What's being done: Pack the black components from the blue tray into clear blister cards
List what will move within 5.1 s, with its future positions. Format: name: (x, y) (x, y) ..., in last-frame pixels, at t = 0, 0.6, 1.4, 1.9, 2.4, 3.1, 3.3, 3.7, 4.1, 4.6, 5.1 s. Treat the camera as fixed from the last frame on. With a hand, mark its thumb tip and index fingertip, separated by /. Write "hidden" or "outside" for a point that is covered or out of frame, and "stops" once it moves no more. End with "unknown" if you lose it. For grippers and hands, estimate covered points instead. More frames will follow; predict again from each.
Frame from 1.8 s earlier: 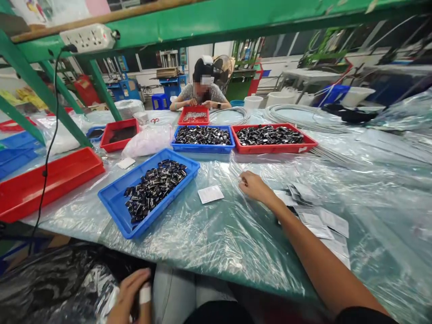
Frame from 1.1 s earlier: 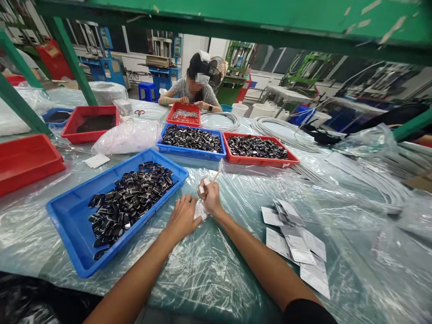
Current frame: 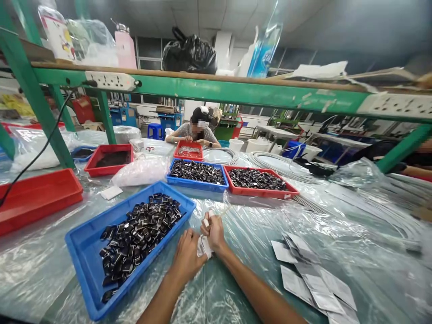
small white blister card: (204, 247) (203, 247) (207, 243) (181, 239) (129, 215) (120, 218) (122, 220) (122, 222) stops
thin wooden stick: (213, 219) (216, 215) (229, 207) (230, 223) stops
left hand: (203, 250)/(201, 239) (204, 257)/(202, 239) (198, 254)/(203, 231) (185, 241)/(186, 228) (131, 218)/(133, 208) (127, 222)/(126, 216) (128, 223)/(126, 220) (128, 221)/(128, 221) (123, 217)/(130, 220) (125, 219)/(131, 221) (126, 219)/(131, 222)
right hand: (208, 207)/(208, 220) (208, 211)/(210, 224) (220, 214)/(225, 226) (186, 248)/(177, 233) (136, 224)/(130, 205) (129, 226)/(121, 204) (130, 230)/(121, 205) (130, 227)/(120, 213) (131, 227)/(122, 215) (127, 225)/(122, 214) (136, 222)/(125, 212)

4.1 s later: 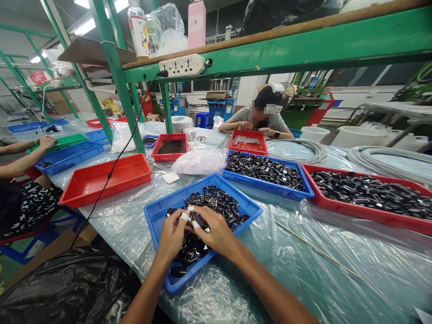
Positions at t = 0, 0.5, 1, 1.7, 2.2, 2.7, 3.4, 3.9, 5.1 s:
small white blister card: (191, 218) (190, 218) (191, 218) (193, 211) (190, 211) (185, 220) (185, 224) (181, 219) (182, 219)
left hand: (190, 212)/(194, 215) (192, 215)/(195, 216) (193, 214)/(195, 218) (186, 210)/(191, 211) (185, 211)/(186, 207) (185, 213)/(186, 213) (187, 213)/(188, 214) (181, 210)/(181, 210) (181, 211)/(181, 211)
right hand: (196, 224)/(188, 209) (193, 220)/(188, 208) (200, 219)/(191, 206) (205, 210)/(202, 197) (199, 219)/(192, 206) (190, 221)/(186, 212) (197, 222)/(188, 214) (193, 223)/(187, 217) (192, 222)/(184, 220)

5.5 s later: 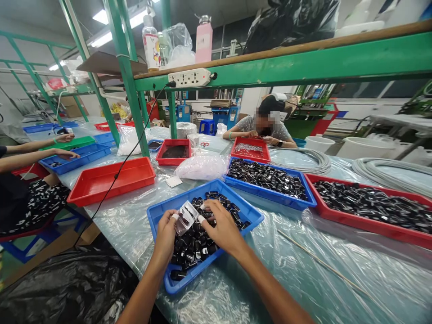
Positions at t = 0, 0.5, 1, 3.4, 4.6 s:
thin wooden stick: (321, 261) (321, 261) (321, 261) outside (333, 311)
left hand: (180, 213)/(180, 214) (189, 214)/(188, 212) (187, 214)/(182, 213) outside outside/(262, 301)
right hand: (203, 219)/(201, 211) (205, 220)/(194, 213) (192, 225)/(188, 212) outside/(295, 323) (298, 273)/(308, 315)

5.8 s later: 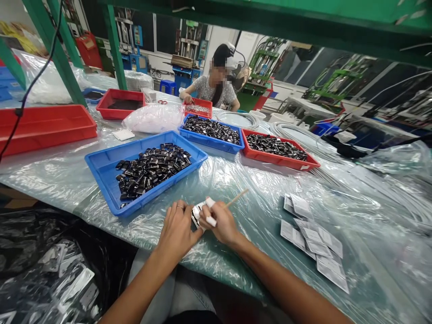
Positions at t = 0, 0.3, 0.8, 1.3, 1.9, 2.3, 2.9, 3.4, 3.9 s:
small white blister card: (199, 214) (201, 208) (183, 193) (157, 163) (127, 151) (131, 154) (144, 157) (139, 153) (137, 157)
thin wooden stick: (228, 204) (229, 186) (236, 198) stops
left hand: (198, 223)/(195, 210) (188, 217)/(190, 194) (185, 193)/(185, 189) (153, 164)/(155, 161) (137, 157)/(141, 153) (144, 163)/(144, 154) (149, 166)/(148, 162) (146, 160)/(146, 155) (141, 162)/(138, 159)
right hand: (207, 190)/(214, 212) (228, 191)/(231, 190) (190, 200)/(184, 182) (176, 164)/(173, 161) (150, 166)/(138, 150) (146, 164)/(140, 150) (153, 170)/(149, 152) (146, 166)/(145, 148) (163, 164)/(155, 151)

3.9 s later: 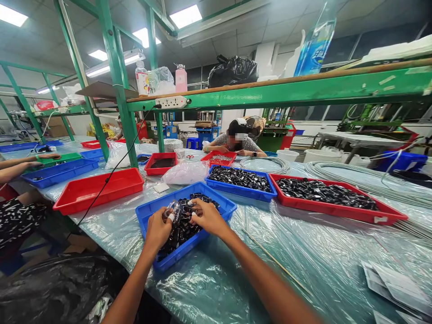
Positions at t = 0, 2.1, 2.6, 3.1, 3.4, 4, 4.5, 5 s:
small white blister card: hidden (392, 289) (304, 253) (252, 265) (259, 272) (252, 270) (252, 270) (240, 269)
thin wooden stick: (275, 262) hidden hidden hidden hidden (280, 236) (285, 265) (255, 235)
right hand: (194, 217)/(188, 205) (364, 265)/(371, 262) (308, 263)/(297, 241) (279, 254)/(268, 235) (304, 246)/(296, 234) (258, 223)/(259, 246) (252, 241)/(263, 270) (238, 222)/(241, 245)

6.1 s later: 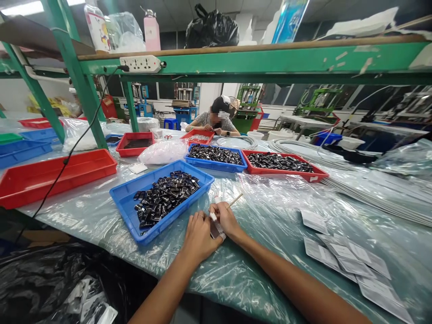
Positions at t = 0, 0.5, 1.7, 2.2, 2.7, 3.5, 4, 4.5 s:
small white blister card: (216, 229) (218, 229) (212, 229) (211, 229) (217, 226) (170, 190) (159, 184) (155, 187)
thin wooden stick: (229, 206) (244, 204) (227, 206) (224, 208) (240, 197) hidden hidden (244, 221)
left hand: (219, 234)/(213, 223) (218, 236)/(210, 217) (212, 233)/(206, 224) (213, 234)/(207, 226) (205, 231)/(204, 214) (171, 193)/(168, 188) (153, 188)/(152, 184) (161, 190)/(158, 182)
right hand: (212, 197)/(215, 217) (221, 199)/(225, 217) (205, 197)/(208, 214) (206, 206)/(211, 224) (238, 209)/(243, 210) (173, 196)/(168, 183) (176, 185)/(170, 178) (167, 195)/(160, 183)

